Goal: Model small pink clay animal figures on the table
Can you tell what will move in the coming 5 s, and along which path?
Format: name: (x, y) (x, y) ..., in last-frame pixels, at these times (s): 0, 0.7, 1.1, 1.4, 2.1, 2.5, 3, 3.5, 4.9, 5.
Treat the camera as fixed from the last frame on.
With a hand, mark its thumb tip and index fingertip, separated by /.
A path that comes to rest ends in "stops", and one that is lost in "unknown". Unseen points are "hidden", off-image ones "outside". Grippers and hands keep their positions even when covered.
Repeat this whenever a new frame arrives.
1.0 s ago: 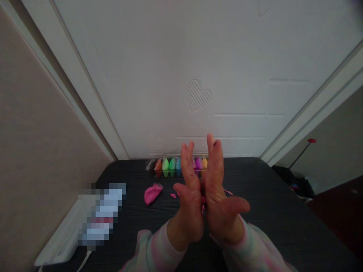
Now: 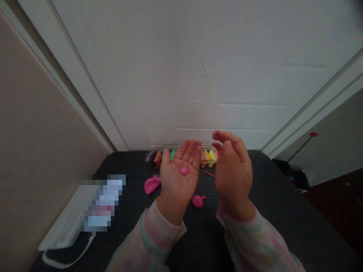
small pink clay ear piece: (184, 171) (179, 170) (200, 159) (205, 160) (208, 161) (210, 159) (206, 157) (200, 155) stops
left hand: (168, 150)/(186, 141) (163, 145)/(187, 142) (194, 149)/(200, 148) (200, 161)/(205, 154) (202, 158)/(213, 158) (192, 151)/(201, 151) (198, 159)/(203, 154) (191, 158)/(197, 154) stops
right hand: (223, 143)/(214, 135) (178, 173)/(172, 167) (200, 165)/(196, 157) (204, 164)/(200, 158) (203, 166)/(203, 160) (205, 162)/(204, 159) (203, 163)/(200, 153) (203, 164)/(197, 154) (204, 164)/(198, 158) (204, 164)/(198, 158)

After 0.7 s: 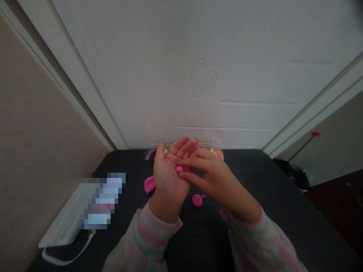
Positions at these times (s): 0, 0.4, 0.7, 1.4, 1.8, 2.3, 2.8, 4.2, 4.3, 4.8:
small pink clay ear piece: (179, 169) (201, 158) (206, 159) (209, 161) (211, 159) (207, 156) (201, 155) (201, 157) (201, 156) (204, 153)
left hand: (163, 143)/(187, 140) (194, 148)/(200, 147) (200, 160)/(206, 153) (203, 157)/(214, 158) (193, 150)/(202, 150) (198, 158)/(204, 153) (192, 157)/(198, 153) (192, 161)/(199, 154) (192, 160)/(199, 154) (193, 159)/(202, 152)
right hand: (178, 172)/(172, 166) (200, 164)/(197, 156) (205, 163)/(201, 157) (203, 165)/(204, 159) (206, 161)/(204, 158) (203, 162)/(201, 153) (204, 163)/(197, 153) (204, 164)/(199, 157) (205, 164)/(199, 157) (203, 161)/(202, 153)

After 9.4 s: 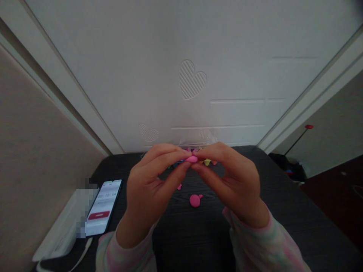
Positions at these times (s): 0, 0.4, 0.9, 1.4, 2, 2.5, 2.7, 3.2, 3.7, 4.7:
small pink clay ear piece: (192, 159) (193, 159) (193, 158) (194, 158) (194, 157) (189, 167) (189, 188) (189, 196) stops
left hand: (186, 164)/(194, 157) (186, 164)/(193, 157) (187, 164)/(194, 156) (187, 163)/(193, 158) (187, 163)/(183, 142) (187, 170)/(190, 164) (189, 188)/(192, 186) (189, 196)/(191, 196) stops
right hand: (194, 168)/(192, 159) (193, 167)/(192, 160) (195, 167)/(192, 159) (195, 167)/(192, 159) (197, 165)/(193, 160) (208, 170)/(206, 152) (202, 191)/(200, 177) (195, 208)/(195, 195) stops

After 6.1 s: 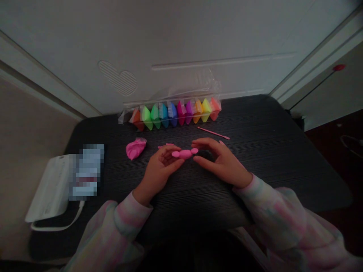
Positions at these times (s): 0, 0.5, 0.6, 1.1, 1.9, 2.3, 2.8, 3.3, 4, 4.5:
left hand: (184, 161)/(180, 151) (184, 162)/(182, 155) (184, 160)/(180, 153) (185, 159)/(180, 151) (173, 153)/(175, 149) (174, 152)/(176, 150) (175, 154)/(174, 147) (175, 152)/(175, 148) (179, 155)/(178, 151) (188, 170)/(181, 140)
right hand: (195, 160)/(192, 143) (195, 166)/(192, 148) (193, 167)/(191, 147) (188, 158)/(187, 154) (189, 157)/(188, 155) (188, 158)/(187, 157) (187, 158)/(187, 157) (187, 159)/(187, 157) (187, 159)/(187, 158) (186, 162)/(187, 161)

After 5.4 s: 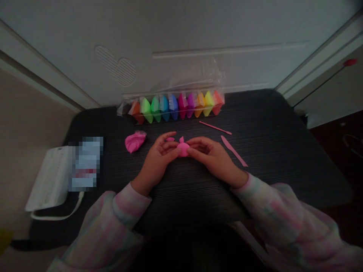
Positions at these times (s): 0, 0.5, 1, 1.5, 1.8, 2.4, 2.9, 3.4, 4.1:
small pink clay ear piece: (177, 157) (178, 160) (177, 159) (177, 158) (177, 158) (178, 159) (179, 161) (181, 157) (183, 151)
round pink clay animal head: (183, 150) (184, 151) (183, 150) (183, 149) (183, 149) (186, 151) (186, 153) (189, 149) (191, 145)
left hand: (181, 149)/(175, 134) (183, 152)/(176, 135) (183, 152)/(176, 136) (181, 151)/(175, 135) (182, 151)/(176, 137) (181, 149)/(177, 137) (181, 148)/(184, 143) (179, 147)/(180, 142) (185, 152)/(187, 151)
right hand: (187, 152)/(186, 145) (183, 161)/(183, 146) (183, 160)/(183, 146) (185, 157)/(184, 145) (185, 159)/(184, 143) (186, 159)/(184, 148) (185, 162)/(184, 148) (186, 158)/(187, 145) (187, 157)/(190, 140)

